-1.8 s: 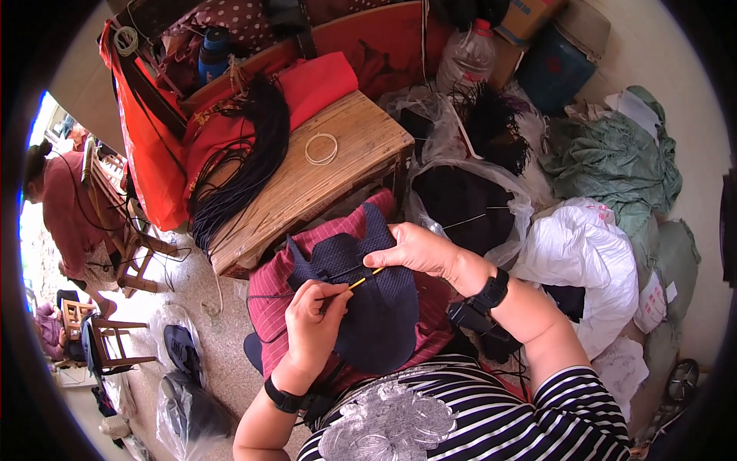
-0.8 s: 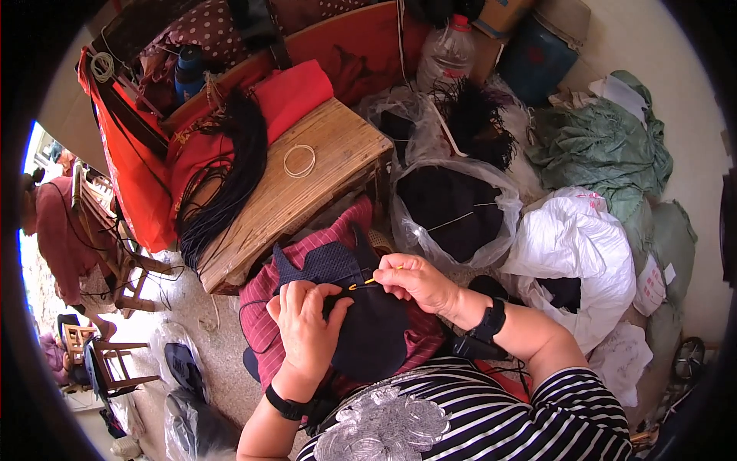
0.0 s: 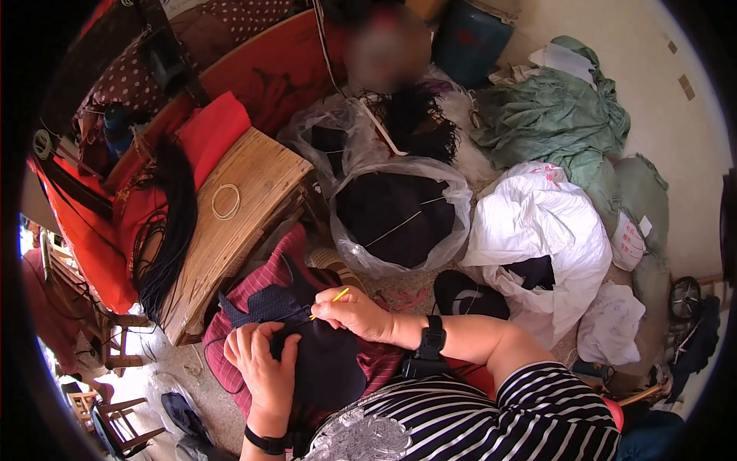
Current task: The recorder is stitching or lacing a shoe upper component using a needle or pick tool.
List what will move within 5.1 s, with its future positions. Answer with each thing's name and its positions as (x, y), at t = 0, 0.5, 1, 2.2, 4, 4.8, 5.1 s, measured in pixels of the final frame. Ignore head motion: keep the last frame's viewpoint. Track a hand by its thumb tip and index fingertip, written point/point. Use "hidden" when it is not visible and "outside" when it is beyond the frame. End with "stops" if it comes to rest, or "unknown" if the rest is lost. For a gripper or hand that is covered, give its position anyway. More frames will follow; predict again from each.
navy knit shoe upper: (309, 337) (306, 335) (302, 334) (302, 340) (300, 350) (305, 350) (305, 343)
yellow lacing needle: (332, 302) (302, 302) (321, 284) (495, 144) (279, 352) (282, 370) (278, 358)
dark shoelace: (254, 333) (283, 317) (299, 318) (388, 245) (280, 325) (286, 352) (296, 335)
left hand: (291, 340)/(276, 330) (289, 340)/(272, 332) (292, 345)/(254, 333) (296, 348)/(233, 315) (267, 367)/(262, 362) (286, 383)/(277, 386) (281, 362)/(275, 362)
right hand: (314, 306)/(334, 323) (305, 314)/(309, 305) (323, 299)/(321, 300) (488, 155)/(485, 150) (294, 336)/(304, 329) (287, 336)/(301, 329) (297, 299)/(300, 297)

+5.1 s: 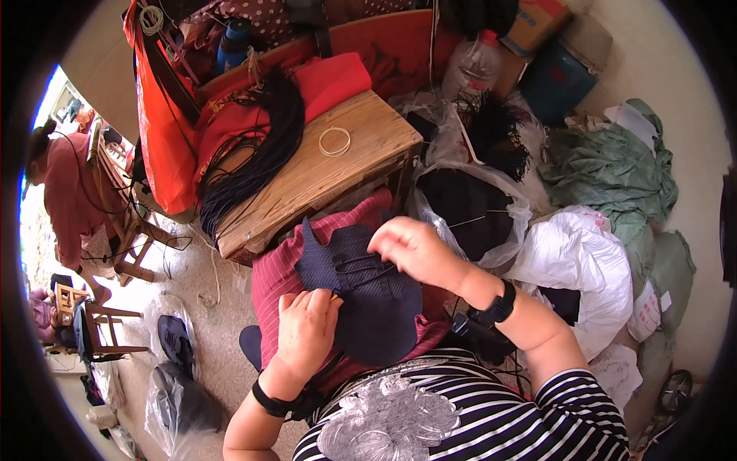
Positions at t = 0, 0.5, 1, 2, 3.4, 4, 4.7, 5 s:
navy knit shoe upper: (368, 290) (367, 287) (362, 278) stops
yellow lacing needle: (335, 297) (315, 308) hidden hidden hidden hidden (357, 287) (360, 290)
dark shoelace: (363, 280) (353, 288) (266, 307) (274, 296) (260, 307) (262, 296) (349, 260) (347, 262)
left hand: (336, 303)/(330, 300) (312, 310)/(306, 311) (186, 325)/(197, 331) (207, 296)/(220, 296) (184, 322)/(195, 320) (263, 334)/(272, 318) (344, 305)/(335, 310) (350, 310)/(335, 314)
right hand: (378, 246)/(379, 246) (393, 237)/(393, 237) (389, 224)/(390, 223) (376, 249)/(374, 223) (382, 272)/(388, 263) (393, 276)/(382, 258) (391, 294)/(389, 271) (390, 294)/(385, 273)

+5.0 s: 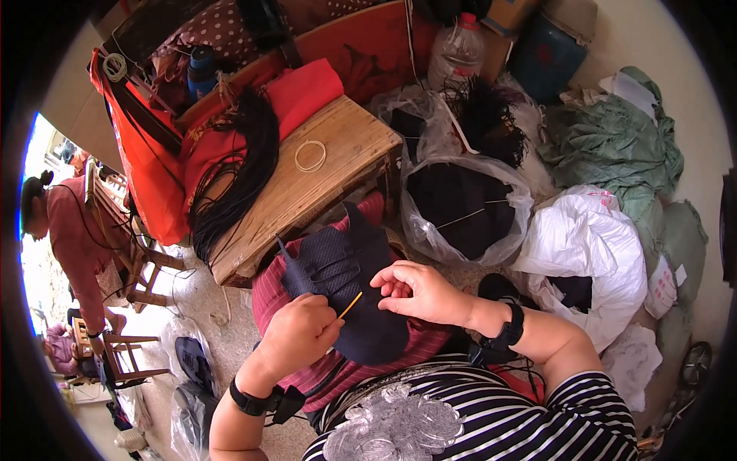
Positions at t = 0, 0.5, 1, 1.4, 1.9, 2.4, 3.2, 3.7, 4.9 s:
navy knit shoe upper: (352, 290) (351, 291) (353, 293) (349, 288) (372, 269) (352, 286) (355, 289) (351, 295) (355, 284)
yellow lacing needle: (350, 305) (355, 297) (380, 292) (387, 286) (416, 261) (442, 206) (506, 170) (352, 296) (416, 206)
dark shoelace: (334, 279) (345, 271) (346, 274) (354, 284) hidden hidden (443, 228) (355, 301) (389, 284)
left hand: (341, 326)/(327, 331) (359, 313)/(341, 307) (367, 317)/(341, 310) (361, 309)/(334, 308) (389, 290)/(361, 275) (367, 312)/(337, 307) (349, 335)/(324, 298) (349, 332)/(330, 308) (354, 337)/(361, 306)
right hand: (381, 306)/(374, 285) (372, 292)/(376, 284) (388, 294)/(406, 285) (393, 292)/(404, 294) (407, 272)/(393, 263) (420, 224)/(417, 223) (496, 182)/(484, 177) (383, 293)/(370, 285) (440, 218)/(430, 222)

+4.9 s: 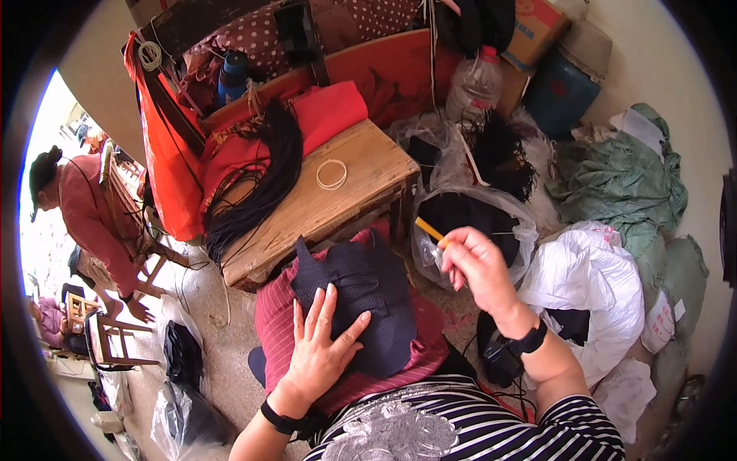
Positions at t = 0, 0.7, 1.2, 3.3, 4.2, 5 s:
yellow lacing needle: (431, 230) (322, 331) hidden (339, 317) (338, 322) (334, 322)
dark shoelace: (397, 302) (402, 309) hidden (355, 294) (346, 296) (348, 298)
left hand: (357, 350)/(368, 320) (334, 343)/(334, 340) (310, 335)/(312, 328) (320, 324)/(324, 318) (320, 332)/(323, 326) (317, 327)/(320, 323)
right hand: (451, 244)/(442, 247) (342, 351)/(341, 347) (530, 68)/(387, 94) (374, 311)/(376, 302) (365, 327)/(366, 311) (367, 329)/(368, 312)

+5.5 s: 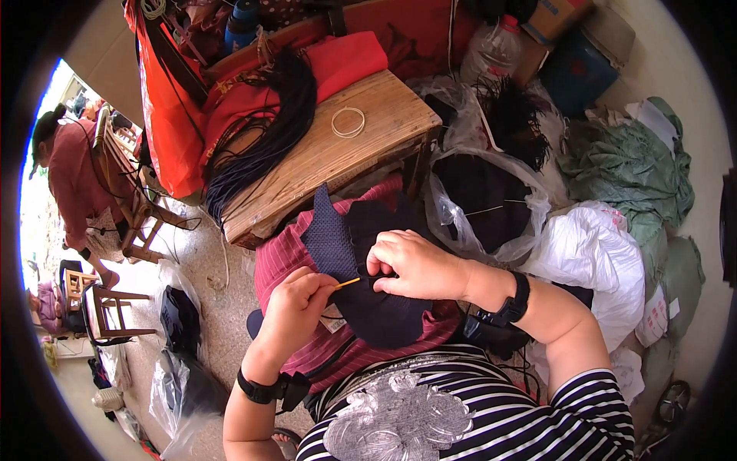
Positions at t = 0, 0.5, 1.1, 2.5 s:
dark shoelace: (358, 259) (330, 319) hidden hidden
right hand: (379, 289)/(381, 274) (374, 288)/(377, 271) (359, 293)/(362, 278) (361, 284)/(367, 274)

